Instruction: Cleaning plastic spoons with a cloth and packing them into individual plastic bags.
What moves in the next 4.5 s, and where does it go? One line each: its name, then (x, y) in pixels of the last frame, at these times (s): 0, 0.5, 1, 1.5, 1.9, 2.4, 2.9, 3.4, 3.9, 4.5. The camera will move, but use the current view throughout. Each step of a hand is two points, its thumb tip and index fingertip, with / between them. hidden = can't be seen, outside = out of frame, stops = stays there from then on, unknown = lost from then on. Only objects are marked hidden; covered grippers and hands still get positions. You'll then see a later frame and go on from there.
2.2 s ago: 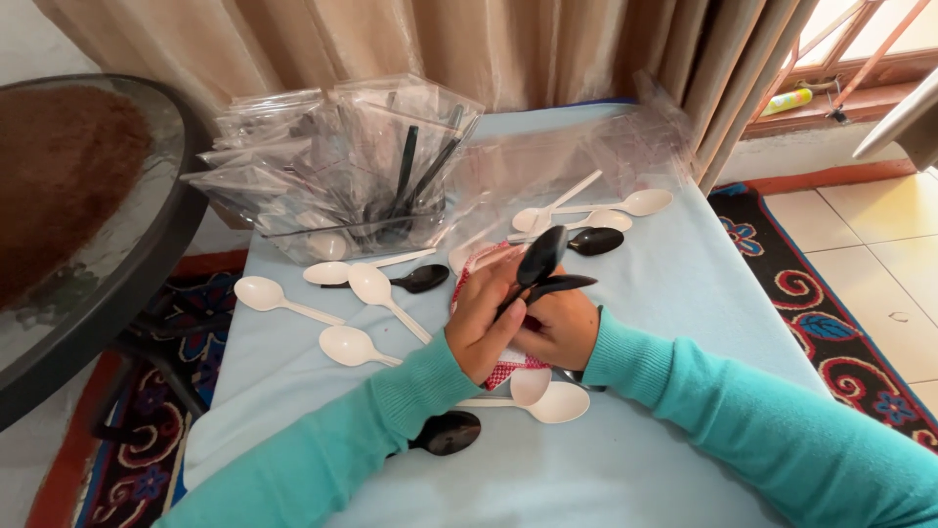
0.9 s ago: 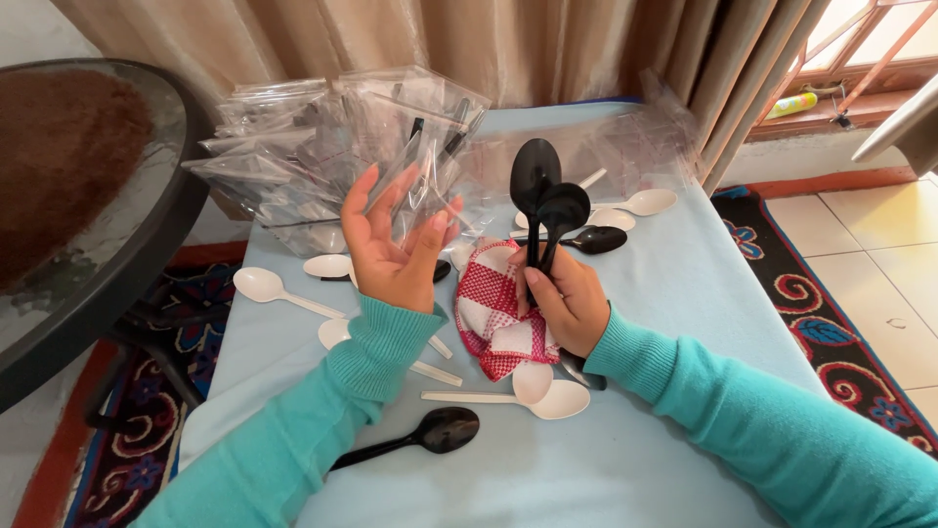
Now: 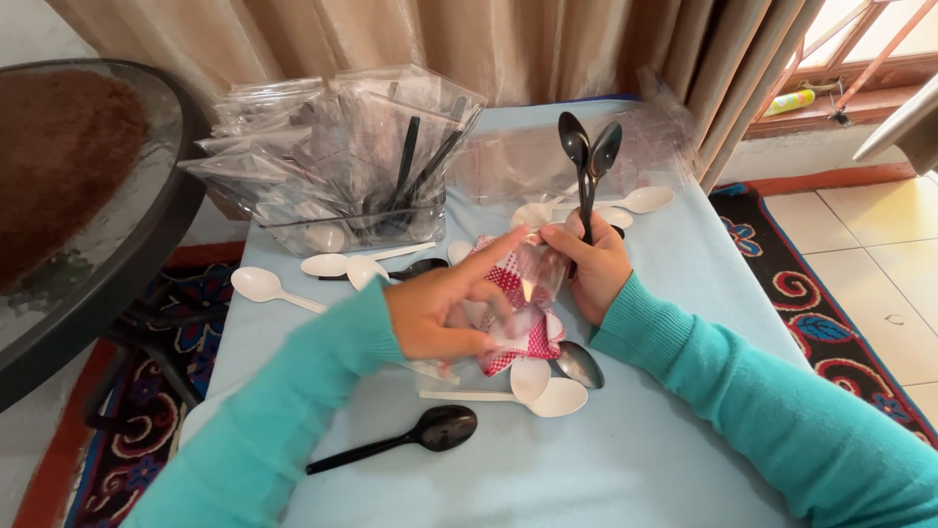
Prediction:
pair of black plastic spoons: (586, 183) (607, 180) (612, 182) (532, 357) (497, 253) (485, 256) (488, 252) (490, 248) (464, 251) (468, 259)
clear plastic bag: (510, 286) (356, 303) (377, 322) (473, 301) (414, 214) (407, 203) (439, 237) (414, 226) (416, 215) (418, 222)
left hand: (486, 347)/(526, 236) (366, 304)/(387, 231) (383, 282)/(371, 229) (497, 247)/(532, 241) (428, 204)/(435, 139) (379, 204)/(424, 132) (449, 239)/(492, 183) (436, 206)/(507, 197) (398, 201)/(430, 156) (451, 229)/(458, 177)
right hand: (544, 226)/(574, 236) (551, 224)/(588, 227) (549, 229)/(585, 239) (499, 308)/(529, 334) (513, 278)/(519, 307) (501, 285)/(525, 311) (509, 281)/(510, 314) (519, 268)/(492, 263) (498, 276)/(495, 244) (515, 274)/(497, 281)

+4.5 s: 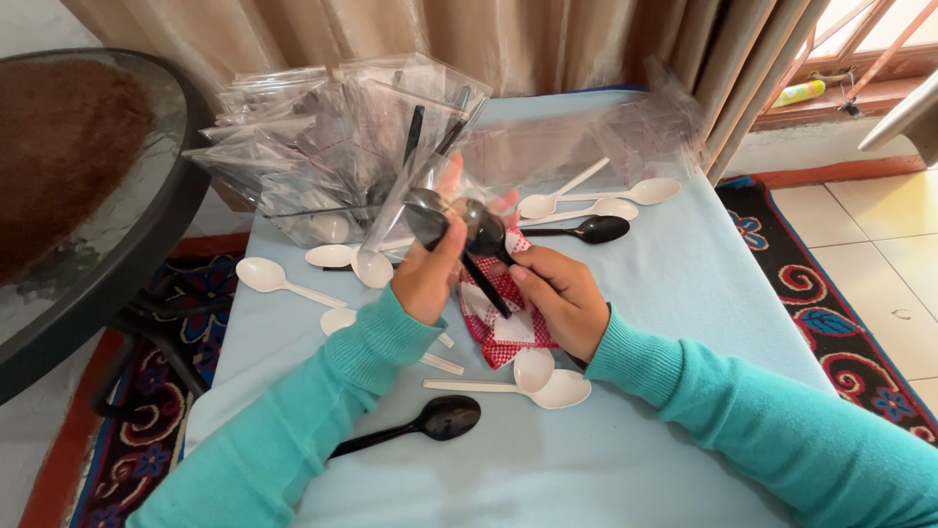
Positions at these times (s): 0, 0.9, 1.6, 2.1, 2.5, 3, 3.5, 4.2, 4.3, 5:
pair of black plastic spoons: (472, 249) (452, 227) (477, 340) (511, 333) (515, 300) (524, 278) (513, 292) (527, 278) (532, 287) (510, 322)
clear plastic bag: (422, 213) (405, 212) (470, 340) (530, 348) (520, 242) (523, 227) (507, 249) (554, 214) (552, 192) (513, 239)
left hand: (455, 219)/(463, 167) (428, 201)/(479, 183) (518, 267)/(519, 208) (456, 226)/(526, 216) (443, 200)/(462, 189) (502, 258)/(497, 243) (509, 262)/(502, 247) (462, 265)/(471, 181) (488, 291)/(497, 203) (511, 278)/(508, 256)
right hand: (519, 265)/(500, 273) (518, 272)/(527, 250) (513, 284)/(528, 262) (553, 241)/(514, 232) (542, 235)/(557, 198) (513, 274)/(528, 234) (492, 303)/(508, 244) (553, 268)/(576, 241) (554, 268)/(576, 233) (535, 281)/(583, 212)

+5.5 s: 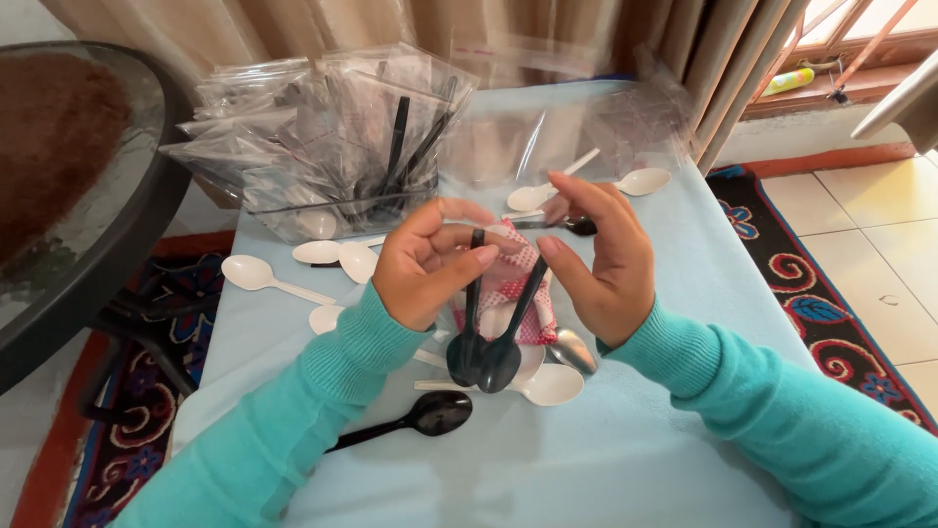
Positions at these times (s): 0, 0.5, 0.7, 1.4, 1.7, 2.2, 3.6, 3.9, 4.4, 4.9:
pair of black plastic spoons: (490, 323) (474, 333) (475, 325) (421, 105) (389, 160) (384, 173) (396, 155) (403, 152) (357, 169) (366, 171)
clear plastic bag: (503, 235) (482, 296) (482, 296) (423, 83) (384, 138) (375, 159) (393, 137) (398, 131) (354, 149) (363, 154)
left hand: (499, 254)/(495, 216) (458, 226)/(475, 229) (452, 222)/(458, 241) (409, 220)/(428, 243) (459, 265)/(443, 292) (470, 274)/(459, 302) (478, 278)/(463, 300) (481, 279)/(470, 299) stops
right hand: (543, 235)/(558, 175) (511, 272)/(511, 247) (515, 257)/(514, 245) (488, 52)/(506, 39) (405, 111)/(409, 103) (387, 159)/(405, 148) (405, 117)/(453, 140) (427, 113)/(480, 76) (346, 137)/(401, 63) (343, 160)/(409, 65)

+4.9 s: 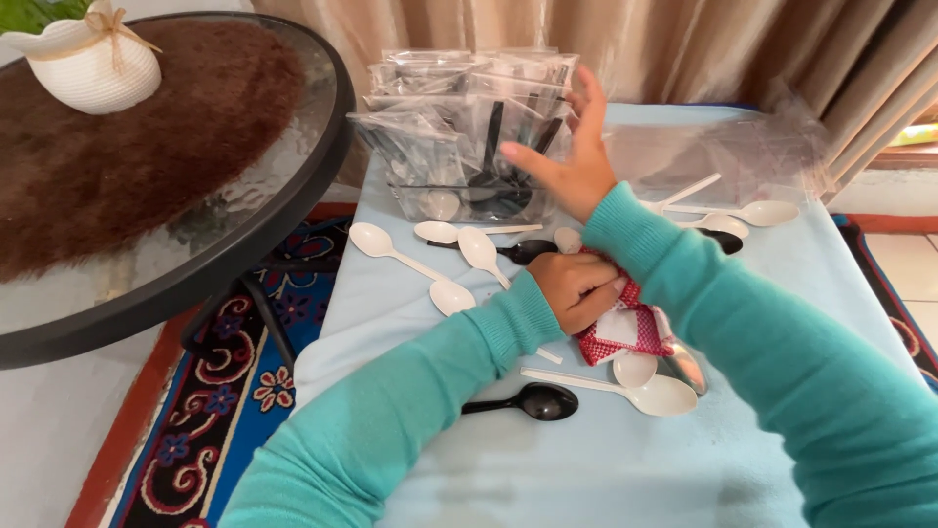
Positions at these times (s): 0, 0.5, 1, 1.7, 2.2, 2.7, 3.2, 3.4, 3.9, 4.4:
red and white checkered cloth: (623, 323) (622, 301) (740, 218) (641, 335) (635, 322) (675, 321) (675, 321) (675, 321) (666, 274) (762, 233)
clear plastic bag: hidden hidden hidden (695, 155) (698, 140) (698, 119) (681, 245) (629, 224) (494, 254) (477, 254)
left hand: (620, 281)/(598, 299) (604, 258)/(614, 254) (616, 256)/(614, 214) (636, 317)/(644, 295) (631, 298)/(647, 266) (662, 264)/(631, 196) (687, 251)/(679, 221) (609, 174)/(601, 146) (527, 260)/(494, 215) (486, 246)/(447, 212)
right hand: (506, 146)/(579, 67) (613, 331)/(611, 272) (781, 217)/(772, 198) (657, 172)/(654, 155) (704, 163)/(715, 107) (732, 124)/(711, 103) (794, 82)/(744, 46) (662, 215)/(658, 211) (671, 277)/(655, 259) (738, 261)/(731, 223)

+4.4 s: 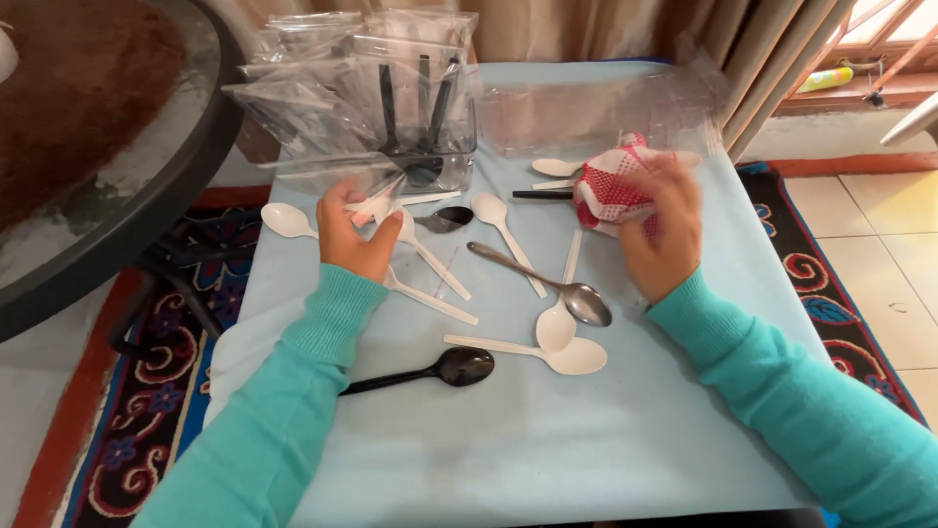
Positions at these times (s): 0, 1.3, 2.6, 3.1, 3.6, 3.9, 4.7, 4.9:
red and white checkered cloth: (623, 183) (644, 182) (644, 182) (644, 182) (644, 182) (644, 182) (644, 182) (652, 171)
clear plastic bag: (388, 227) (402, 251) (413, 268) (413, 268) (432, 276) (450, 273) (510, 313) (494, 323)
black plastic spoon: (554, 194) (554, 194) (545, 254) (546, 197) (562, 156) (602, 134) (538, 208) (527, 195)
black plastic spoon: (425, 221) (425, 221) (425, 221) (435, 235) (446, 224) (436, 180) (513, 194) (510, 198)
left hand: (399, 218)/(356, 187) (462, 268)/(453, 238) (413, 269)/(427, 230) (424, 276)/(434, 255) (438, 266)/(448, 238) (437, 237)/(438, 198) (517, 208)/(517, 202) (516, 211)/(512, 200)
right hand: (636, 213)/(626, 176) (548, 259)/(540, 220) (561, 286)/(547, 290) (582, 246)/(570, 230) (582, 244)/(576, 206) (584, 245)/(597, 193) (550, 287)/(530, 254) (590, 223)/(593, 203)

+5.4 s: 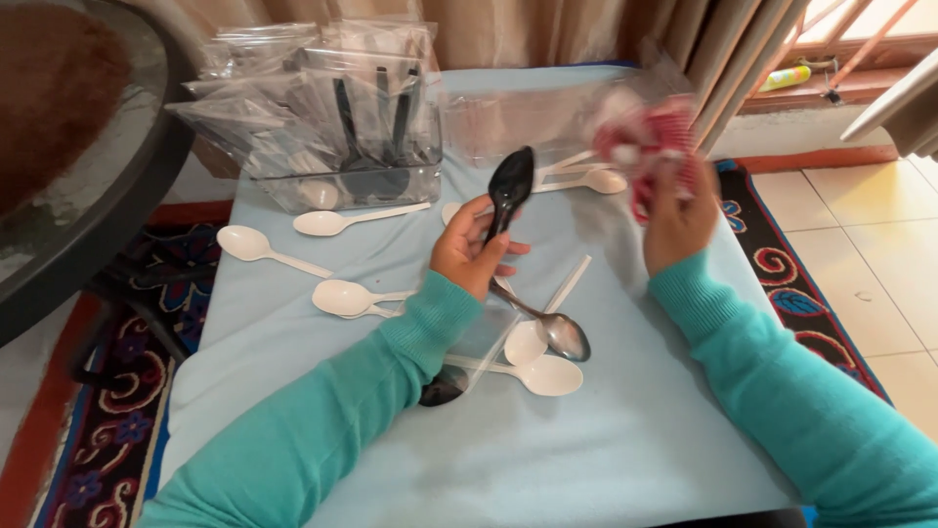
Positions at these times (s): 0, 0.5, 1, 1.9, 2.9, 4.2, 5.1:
red and white checkered cloth: (648, 139) (555, 218) (568, 245) (623, 181) (584, 204) (602, 206) (595, 212)
black plastic spoon: (501, 213) (514, 271) (527, 267) (552, 242) (548, 234) (549, 246) (542, 268)
black plastic spoon: (497, 213) (510, 274) (523, 270) (546, 244) (544, 237) (545, 249) (538, 271)
left hand: (503, 238)/(497, 199) (535, 273)/(542, 274) (533, 276)/(543, 246) (535, 267)/(548, 241) (535, 260)/(548, 236) (540, 269)/(550, 238) (552, 278)/(565, 260)
right hand: (678, 160)/(667, 165) (549, 242)/(555, 204) (582, 240)/(585, 222) (632, 186)/(632, 179) (569, 238)/(590, 197) (598, 215)/(603, 202) (601, 217)/(600, 194)

